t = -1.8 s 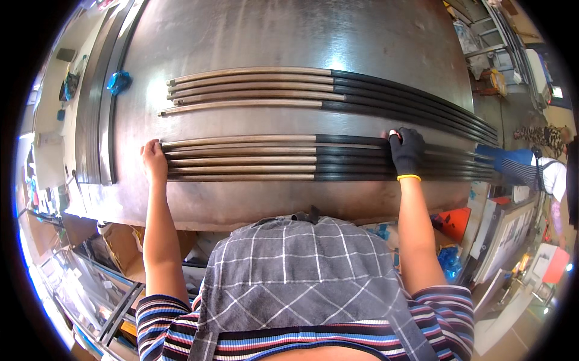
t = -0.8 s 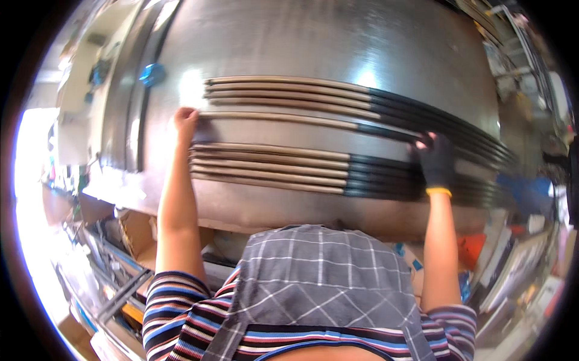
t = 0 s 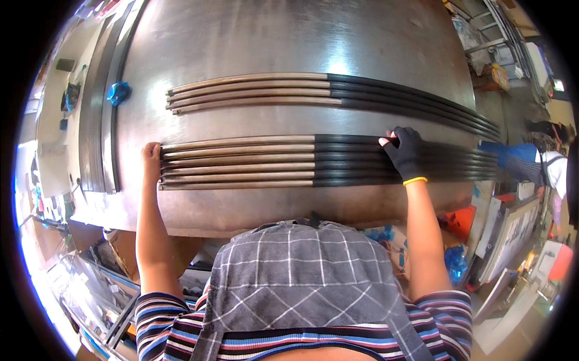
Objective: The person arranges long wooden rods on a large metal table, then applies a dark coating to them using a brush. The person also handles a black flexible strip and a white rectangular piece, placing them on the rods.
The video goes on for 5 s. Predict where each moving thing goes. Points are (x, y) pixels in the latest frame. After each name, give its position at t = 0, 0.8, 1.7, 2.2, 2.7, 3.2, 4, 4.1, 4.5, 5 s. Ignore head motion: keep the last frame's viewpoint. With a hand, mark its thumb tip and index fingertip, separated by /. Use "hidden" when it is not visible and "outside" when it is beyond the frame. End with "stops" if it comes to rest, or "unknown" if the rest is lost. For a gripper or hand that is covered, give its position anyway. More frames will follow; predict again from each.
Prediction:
long brown and black rod: (349, 104) (351, 115) (334, 132) stops
long brown and black rod: (344, 95) (344, 95) (344, 95) (342, 99) (343, 105) (336, 115) (335, 123) stops
left hand: (158, 145)/(159, 146) (180, 113)/(179, 115) (158, 138)/(159, 138) (172, 108)/(170, 109) (170, 113)/(168, 116) (165, 119)/(163, 123) (160, 132)/(159, 136) (160, 132)/(159, 136) (174, 97)/(172, 99) (170, 104)/(169, 104)
right hand: (383, 140)/(395, 138) (392, 125)/(403, 116) (371, 131)/(380, 125) (366, 119)/(380, 95) (373, 112)/(383, 102) (366, 117)/(375, 112) (360, 125)/(369, 121) (360, 125)/(368, 121) (367, 116)/(382, 92) (373, 100)/(383, 98)

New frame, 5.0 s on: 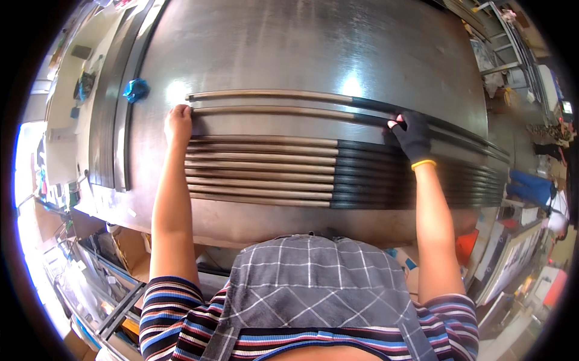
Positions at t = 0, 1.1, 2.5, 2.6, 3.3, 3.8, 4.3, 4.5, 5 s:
long brown and black rod: (365, 119) (351, 138) (353, 137) (353, 137) (353, 137) hidden hidden hidden hidden
long brown and black rod: (364, 103) (364, 103) (358, 121) (356, 124) (349, 126) hidden hidden hidden hidden
paintbrush with blue handle: (81, 88) (81, 88) (81, 88) (81, 88) (81, 88) (81, 88) (84, 83) (79, 86) (72, 71)
left hand: (188, 108)/(187, 108) (176, 127)/(177, 128) (176, 112)/(175, 113) (175, 115)/(175, 115) (174, 139)/(166, 130) (117, 185)/(120, 190) (117, 185)/(122, 190) (113, 185)/(119, 189) (116, 188)/(124, 193)
right hand: (391, 124)/(401, 121) (379, 141)/(389, 137) (386, 124)/(396, 124) (384, 128)/(395, 127) (362, 123)/(379, 114) (122, 92)/(113, 82) (97, 78)/(93, 79) (89, 82)/(93, 78) (79, 58)/(83, 58)

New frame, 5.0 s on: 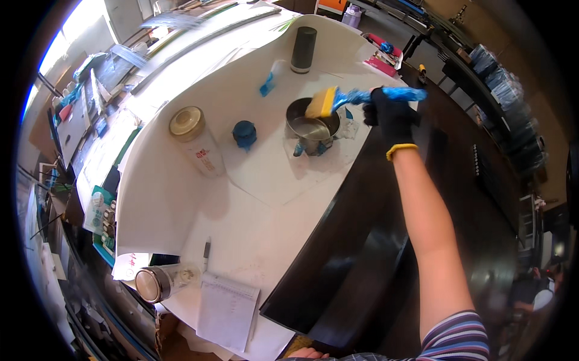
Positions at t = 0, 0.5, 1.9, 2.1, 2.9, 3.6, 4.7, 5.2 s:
paintbrush with blue handle: (362, 97) (340, 118) (376, 138) (373, 161) (378, 160) (427, 257) (475, 360) (471, 355)
left hand: (319, 340)/(311, 341) (326, 350)/(316, 356) (322, 350)/(314, 355) (320, 348)/(312, 353) (323, 348)/(317, 352) (310, 332)/(302, 341) (413, 360)/(419, 353) (395, 359)/(399, 353)
right hand: (371, 90)/(369, 97) (341, 108)/(343, 117) (381, 131)/(371, 145) (383, 156)/(373, 162) (387, 154)/(379, 160) (418, 257)/(420, 245) outside (468, 356)/(465, 353)

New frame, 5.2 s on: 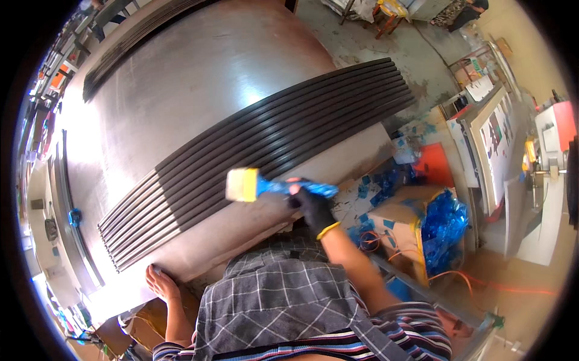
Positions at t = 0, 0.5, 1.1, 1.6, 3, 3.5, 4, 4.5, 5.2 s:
paintbrush with blue handle: (279, 188) (408, 99) (403, 100) (247, 183) (251, 190) (238, 170) (234, 129) (210, 144) (243, 162)
left hand: (162, 271)/(152, 265) (180, 247)/(166, 253) (181, 248)/(167, 254) (182, 245)/(167, 251) (157, 235)/(141, 232) unknown
right hand: (296, 187)/(291, 183) (410, 112)/(413, 108) (414, 108)/(412, 108) (263, 186)/(259, 182) (272, 179)/(270, 176) (255, 161)/(253, 160) (248, 127)/(246, 125) (223, 136)/(222, 136) (262, 165)/(258, 162)

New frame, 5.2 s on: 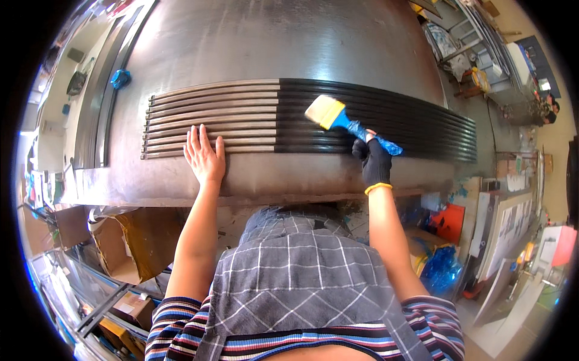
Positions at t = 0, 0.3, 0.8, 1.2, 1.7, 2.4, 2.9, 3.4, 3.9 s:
paintbrush with blue handle: (351, 126) (358, 155) (355, 184) (431, 188) (469, 187) (460, 177) (478, 178) (466, 162) (475, 165)
left hand: (220, 138)/(201, 126) (216, 139)/(198, 127) (209, 139)/(196, 126) (220, 153)/(209, 142) (275, 170)/(262, 172) (265, 167)/(251, 172) (252, 171)/(239, 172) (260, 171)/(247, 173) (258, 173)/(247, 177)
right hand: (366, 138)/(362, 134) (375, 168)/(370, 163) (376, 198)/(369, 195) (437, 200)/(431, 199) (473, 201)/(470, 198) (472, 188)/(466, 188) (481, 187)/(478, 187) (474, 171)/(470, 172) (480, 173)/(477, 173)

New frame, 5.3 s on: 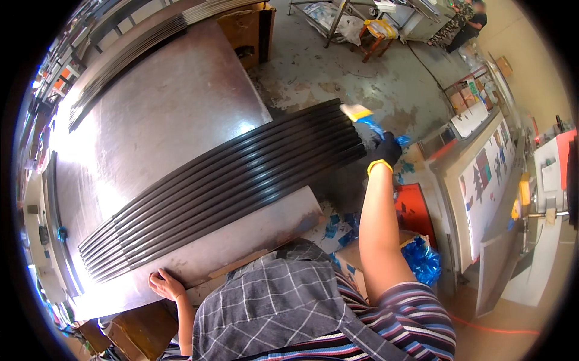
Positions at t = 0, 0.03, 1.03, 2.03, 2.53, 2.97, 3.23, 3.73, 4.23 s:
paintbrush with blue handle: (373, 125) (377, 124) (287, 170) (272, 132) (257, 129) (295, 157) (277, 206) (295, 220) (362, 188)
right hand: (379, 127)/(373, 132) (378, 126)/(372, 131) (300, 172)/(297, 165) (274, 146)/(273, 139) (255, 139)/(255, 139) (312, 162)/(309, 160) (291, 219)/(287, 209) (323, 218)/(321, 216) (379, 198)/(374, 198)

